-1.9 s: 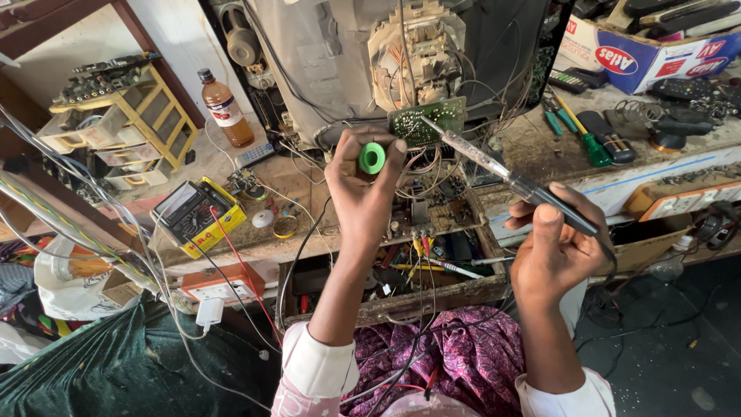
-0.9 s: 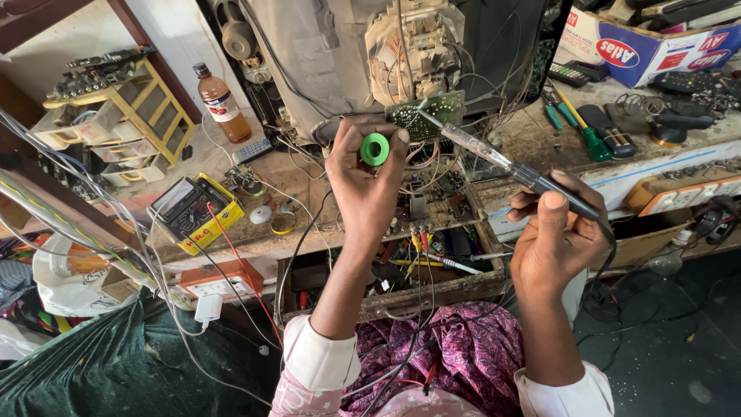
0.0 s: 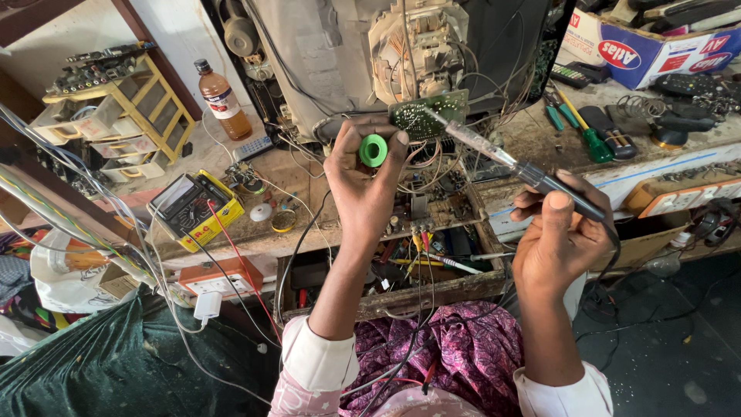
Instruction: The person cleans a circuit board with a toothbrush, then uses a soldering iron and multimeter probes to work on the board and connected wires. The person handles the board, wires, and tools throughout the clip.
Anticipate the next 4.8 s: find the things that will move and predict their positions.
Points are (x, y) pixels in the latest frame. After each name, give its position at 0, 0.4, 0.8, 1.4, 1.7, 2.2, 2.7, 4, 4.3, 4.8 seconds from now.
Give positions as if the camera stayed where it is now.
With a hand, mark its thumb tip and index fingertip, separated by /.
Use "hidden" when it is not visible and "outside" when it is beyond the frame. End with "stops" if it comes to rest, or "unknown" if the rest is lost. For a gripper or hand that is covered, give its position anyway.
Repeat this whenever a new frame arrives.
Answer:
green solder wire spool: (373, 151) (373, 150) (376, 144) (380, 141) (378, 142) (361, 153) (348, 159) (345, 161) (343, 163) (340, 164)
left hand: (403, 137)/(399, 135) (403, 137)/(399, 135) (404, 134)/(400, 129) (405, 130)/(401, 125) (405, 133)/(400, 127) (389, 140)/(384, 137) (374, 145)/(370, 143) (372, 148)/(368, 144) (369, 149)/(365, 146) (368, 150)/(363, 147)
right hand: (557, 198)/(559, 183) (558, 197)/(563, 182) (556, 194)/(560, 180) (552, 199)/(558, 183) (548, 201)/(558, 185) (537, 210)/(551, 192) (547, 208)/(560, 192) (547, 206)/(556, 188) (546, 207)/(557, 189) (558, 205)/(566, 189)

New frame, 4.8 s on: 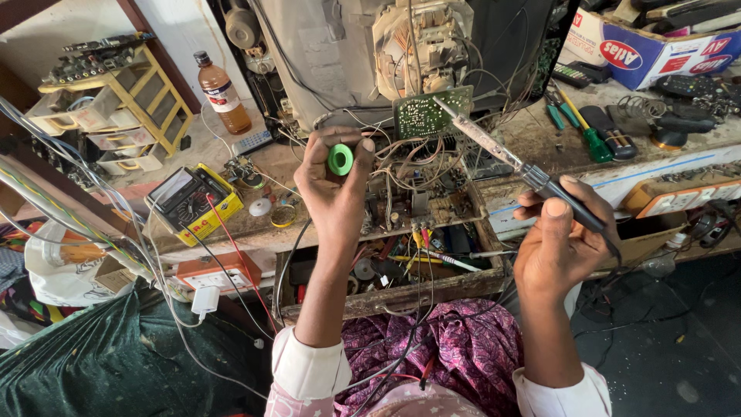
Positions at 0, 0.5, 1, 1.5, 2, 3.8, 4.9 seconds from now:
black-handled soldering iron: (522, 168) (513, 170) (514, 172) (619, 215) (606, 219) hidden (655, 118)
green solder wire spool: (339, 160) (337, 162) (336, 165) (308, 246) (302, 278) (304, 191) (300, 185)
purple and white toothbrush: (452, 261) (452, 261) (452, 261) (452, 261) (452, 261) (454, 262) (532, 226)
left hand: (368, 146)/(362, 143) (365, 148)/(359, 147) (362, 150)/(359, 147) (329, 238)/(323, 232) (316, 277)/(312, 267) (286, 189)/(269, 171) (458, 240)/(466, 215)
right hand: (556, 205)/(565, 188) (547, 205)/(557, 187) (549, 207)/(559, 189) (673, 242)/(651, 238) (644, 230)/(625, 232) (473, 276)/(473, 262) (574, 232)/(575, 214)

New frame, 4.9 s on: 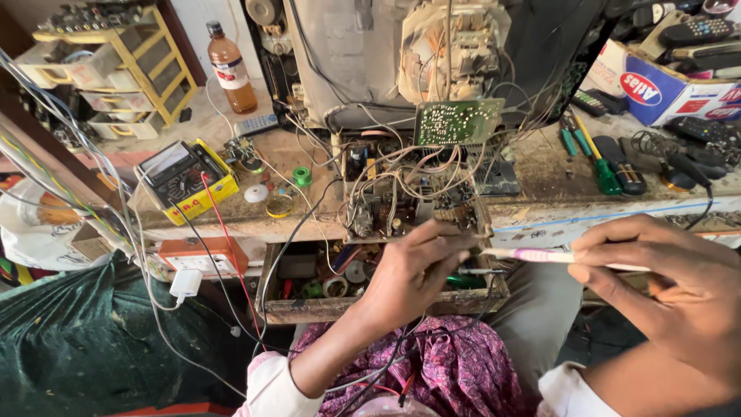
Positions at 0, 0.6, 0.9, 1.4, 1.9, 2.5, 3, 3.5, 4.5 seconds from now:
purple and white toothbrush: (556, 257) (536, 167) (517, 142) (510, 144) (502, 144) (516, 136) (511, 139) (505, 141) (640, 182)
left hand: (463, 257)/(475, 232) (404, 181)/(409, 177) (410, 152)/(403, 135) (408, 151)/(404, 140) (412, 152)/(407, 138) (410, 152)/(405, 138) (416, 150)/(411, 137) (415, 152)/(410, 139) (401, 166)/(397, 144)
right hand: (585, 265)/(589, 247) (566, 159)/(594, 151) (561, 131)/(585, 139) (560, 137)/(584, 147) (554, 144)/(581, 152) (562, 143)/(590, 154) (564, 142)/(589, 152) (557, 145)/(583, 152) (706, 187)/(730, 179)

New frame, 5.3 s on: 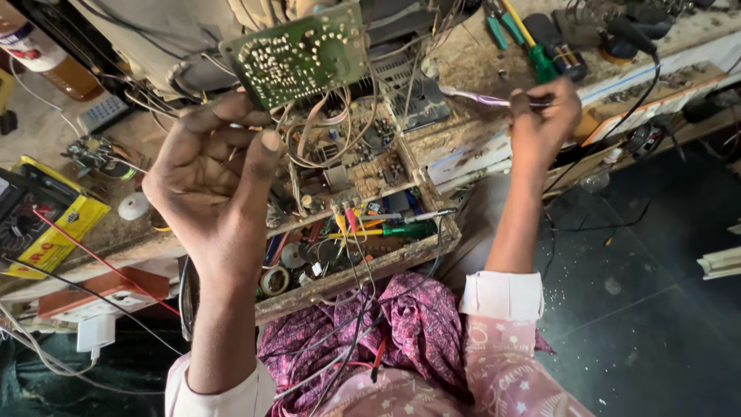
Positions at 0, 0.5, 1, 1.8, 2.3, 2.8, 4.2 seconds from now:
small green circuit board: (299, 58) (315, 56) (336, 50) (336, 49) (341, 46) (342, 48) (377, 24)
purple and white toothbrush: (498, 101) (531, 94) (413, 69) (403, 79) (390, 84) (410, 67) outside
left hand: (268, 135)/(244, 109) (283, 134)/(257, 97) (302, 112)/(276, 69) (305, 105)/(285, 79) (307, 103)/(287, 83) (309, 106)/(287, 82) (320, 87)/(326, 62)
right hand: (528, 88)/(540, 96) (559, 86)/(577, 90) (476, 57)/(507, 67) (468, 71)/(497, 89) (458, 76)/(491, 90) (459, 72)/(489, 92) outside

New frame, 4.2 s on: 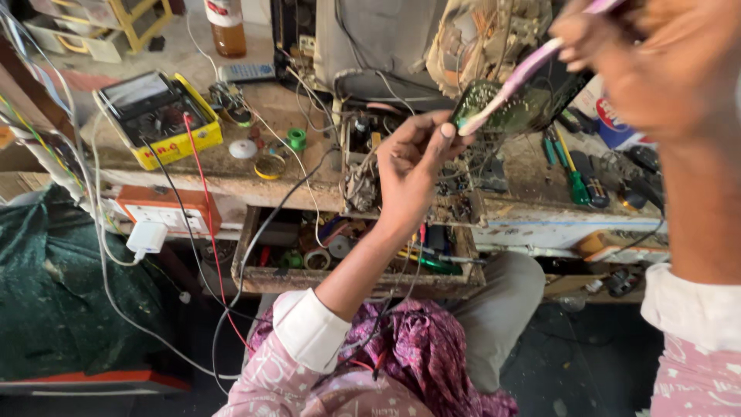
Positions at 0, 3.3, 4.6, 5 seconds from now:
small green circuit board: (506, 108) (480, 111) (459, 108) (461, 107)
purple and white toothbrush: (536, 60) hidden (516, 216) (515, 216)
left hand: (446, 128)/(453, 115) (427, 131)/(434, 121) (428, 127)/(430, 111) (429, 127)/(431, 112)

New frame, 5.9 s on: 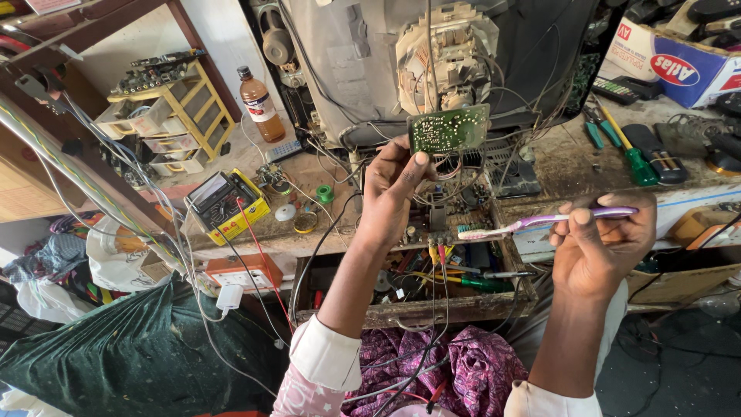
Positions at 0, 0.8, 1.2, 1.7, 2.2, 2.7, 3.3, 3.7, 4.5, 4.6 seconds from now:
purple and white toothbrush: (544, 218) (544, 220) (549, 219) (546, 220) (546, 219) (545, 220) (534, 151) (517, 149) (534, 146) (505, 154)
left hand: (421, 156)/(426, 143) (422, 156)/(431, 142) (421, 156)/(430, 140) (420, 156)/(430, 140) (420, 156)/(428, 138) (419, 157)/(428, 139) (418, 155)/(427, 142) (399, 143)/(428, 141) stops
right hand: (584, 213)/(604, 213) (583, 214)/(604, 211) (586, 214)/(608, 213) (586, 216)/(607, 215) (586, 216)/(607, 215) (585, 216)/(606, 215) (575, 151)/(603, 153) (570, 138)/(597, 142) (558, 147)/(583, 160) (555, 148)/(582, 159)

